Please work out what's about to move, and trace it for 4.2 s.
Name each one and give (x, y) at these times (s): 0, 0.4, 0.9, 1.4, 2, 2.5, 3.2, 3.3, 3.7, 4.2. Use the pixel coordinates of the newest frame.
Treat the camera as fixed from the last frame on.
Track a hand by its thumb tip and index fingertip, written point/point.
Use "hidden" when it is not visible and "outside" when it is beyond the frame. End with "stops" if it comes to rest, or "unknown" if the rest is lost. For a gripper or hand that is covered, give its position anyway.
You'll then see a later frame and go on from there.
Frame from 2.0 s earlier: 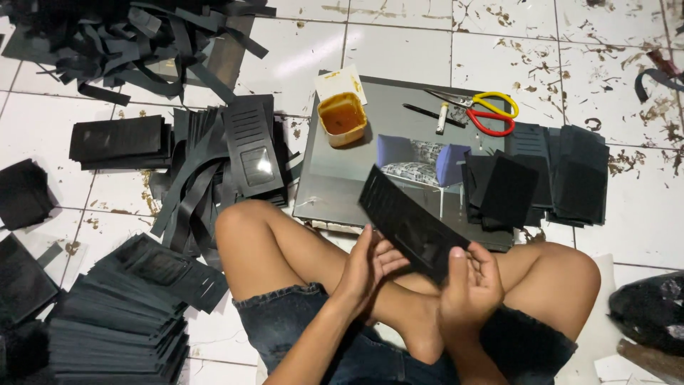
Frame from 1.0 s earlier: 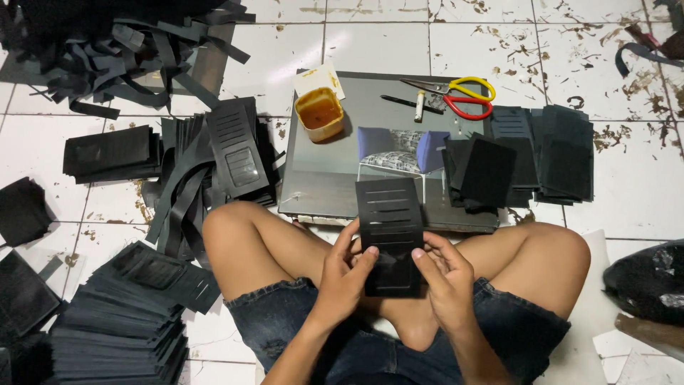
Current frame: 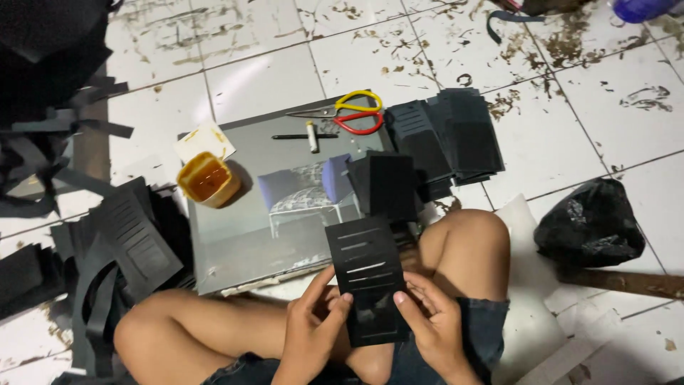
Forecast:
black slotted wallet panel with lining: (368, 280) (408, 270) (466, 233) (475, 145) (473, 139) stops
black slotted wallet panel with clear window: (137, 237) (137, 237) (137, 237) (137, 237) (137, 237) (137, 237) (137, 237) (137, 237) (139, 270) (333, 284)
left hand: (347, 302)/(342, 267) (379, 299)/(377, 276) (474, 296)/(471, 256) (328, 297)/(323, 272) (267, 274)/(275, 274) (255, 238)/(256, 257) (57, 349)/(67, 337) (53, 348)/(60, 338) (47, 360)/(60, 323) (79, 318)/(99, 287)
right hand: (399, 301)/(399, 277) (433, 296)/(426, 282) (458, 296)/(457, 261) (504, 160)/(497, 144) (494, 222)/(502, 204) (324, 298)/(318, 284) (169, 283)/(177, 276) (174, 280)/(176, 275) (178, 267)/(176, 257) (391, 292)/(386, 284)

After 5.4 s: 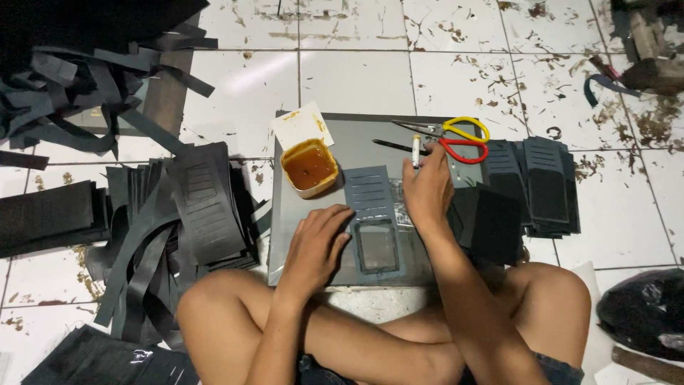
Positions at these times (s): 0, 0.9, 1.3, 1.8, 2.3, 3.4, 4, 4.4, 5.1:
small white glue applicator: (417, 151) (307, 172) (297, 173) (349, 185) (424, 187) (390, 218) (361, 222) (359, 225) (383, 173)
left hand: (349, 236)/(354, 212) (346, 243)/(349, 219) (346, 244)/(350, 216) (358, 240)/(352, 207) (360, 240)/(350, 207) (354, 238)/(350, 202) (340, 229)/(348, 203) (337, 229)/(347, 204) (346, 226)/(345, 205)
right hand: (407, 164)/(428, 146) (310, 182)/(306, 169) (293, 171)/(299, 169) (358, 166)/(358, 175) (444, 173)/(427, 173) (388, 219)/(391, 216) (364, 228)/(358, 221) (367, 232)/(359, 227) (392, 175)/(399, 161)

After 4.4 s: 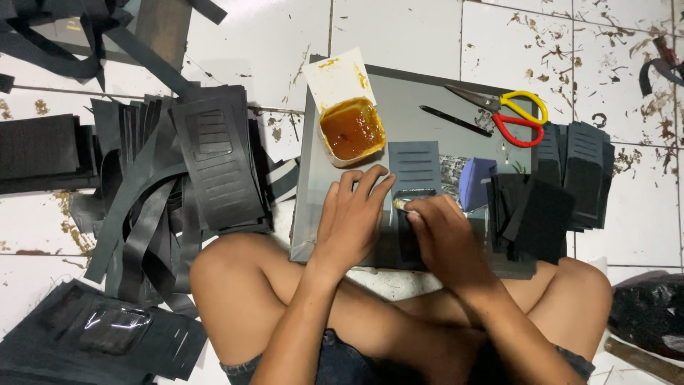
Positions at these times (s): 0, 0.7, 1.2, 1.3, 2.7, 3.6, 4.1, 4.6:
small white glue applicator: (406, 205) (458, 155) (351, 135) (350, 137) (446, 191) (451, 262) (429, 265) (396, 277)
left hand: (376, 204)/(393, 179) (387, 203)/(389, 179) (387, 224)/(384, 191) (386, 227)/(384, 191) (395, 221)/(392, 176) (395, 225)/(391, 181) (394, 224)/(389, 180) (390, 222)/(386, 176)
right hand: (412, 214)/(404, 207) (467, 158)/(478, 142) (346, 134)/(353, 126) (344, 133)/(353, 128) (448, 191)/(444, 191) (454, 266)/(452, 260) (431, 270)/(430, 266) (401, 288)/(400, 279)

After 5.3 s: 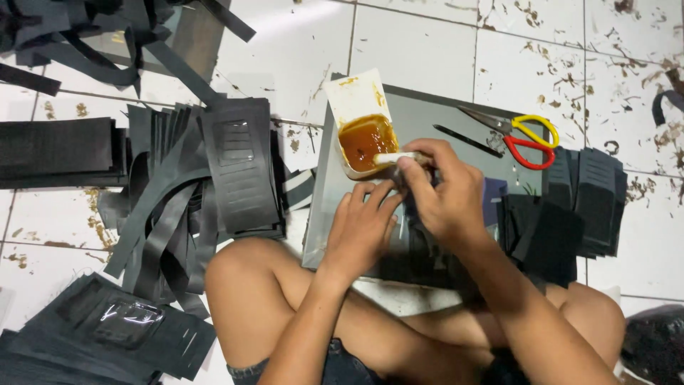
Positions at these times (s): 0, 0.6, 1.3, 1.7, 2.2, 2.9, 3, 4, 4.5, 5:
small white glue applicator: (400, 158) (389, 141) (430, 212) (415, 222) (415, 277) (443, 286) (455, 278) (451, 270) (449, 291) (474, 173)
left hand: (396, 218)/(395, 193) (389, 212)/(398, 197) (383, 212)/(403, 194) (384, 212)/(404, 193) (387, 211)/(402, 194) (401, 231)/(402, 193) (401, 231)/(403, 193) (400, 229)/(402, 191) (397, 225)/(403, 187) (402, 220)/(404, 190)
right hand: (389, 196)/(393, 191) (393, 131)/(398, 130) (437, 210)/(433, 206) (417, 215)/(415, 213) (415, 272)/(414, 269) (443, 283)/(445, 283) (461, 278)/(463, 278) (456, 267)/(456, 264) (457, 299)/(462, 277) (464, 186)/(476, 181)

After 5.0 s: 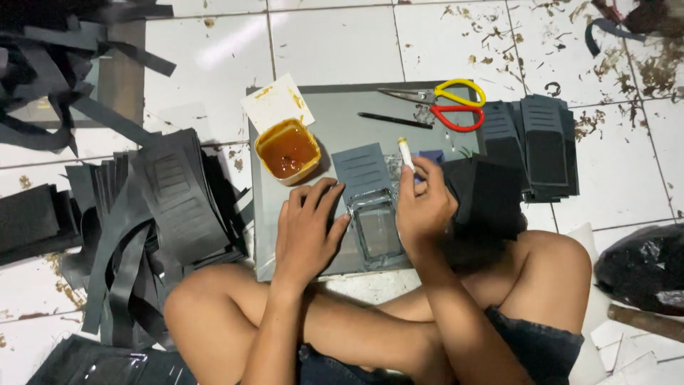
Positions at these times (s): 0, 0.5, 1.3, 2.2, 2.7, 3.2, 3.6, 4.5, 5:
small white glue applicator: (406, 155) (405, 129) (399, 135) stops
black rectangular fabric piece: (496, 197) (496, 197) (496, 197) (496, 197) (459, 284) (396, 287) (378, 265) (368, 241) (368, 241)
left hand: (348, 218)/(344, 188) (336, 207)/(346, 187) (337, 213)/(338, 182) (459, 226)/(467, 213) (450, 295)/(452, 285) (367, 298)/(370, 294) (350, 270)/(353, 273) (340, 245)/(339, 253) (340, 245)/(338, 249)
right hand: (404, 169)/(411, 161) (407, 146)/(412, 133) (419, 255)/(424, 233) (511, 249)/(518, 235) (462, 289)/(463, 267) (409, 288)/(417, 306) (394, 252)/(393, 247) (392, 221)/(391, 224) (392, 223)/(395, 224)

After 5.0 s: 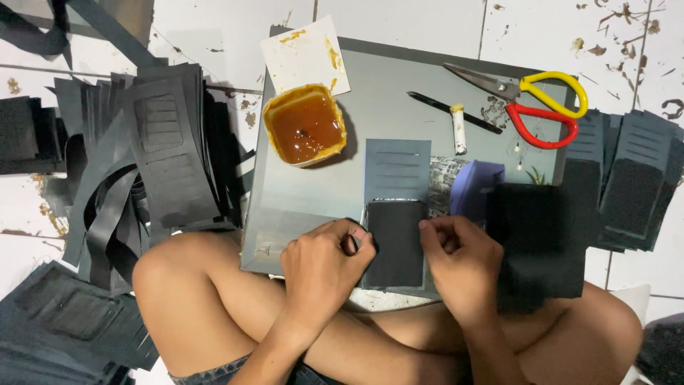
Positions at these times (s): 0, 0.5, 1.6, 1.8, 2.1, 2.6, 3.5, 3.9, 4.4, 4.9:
black rectangular fabric piece: (394, 244) (395, 244) (398, 242) (397, 240) (402, 242) (408, 245) (414, 234) stops
left hand: (362, 239)/(357, 242) (362, 238)/(354, 240) (362, 233)/(369, 208) (359, 235)/(370, 205) (346, 231)/(382, 198) (356, 217)/(380, 207) (362, 216)/(385, 195) (384, 223)/(391, 196) (383, 221)/(388, 191) (372, 191)/(370, 152)
right hand: (428, 228)/(431, 230) (427, 228)/(431, 232) (433, 223)/(427, 205) (428, 232)/(421, 205) (430, 241)/(423, 216) (388, 294)/(389, 230) (395, 363)/(389, 284) (432, 281)/(441, 228) (414, 243)/(444, 201) (391, 241)/(402, 199)

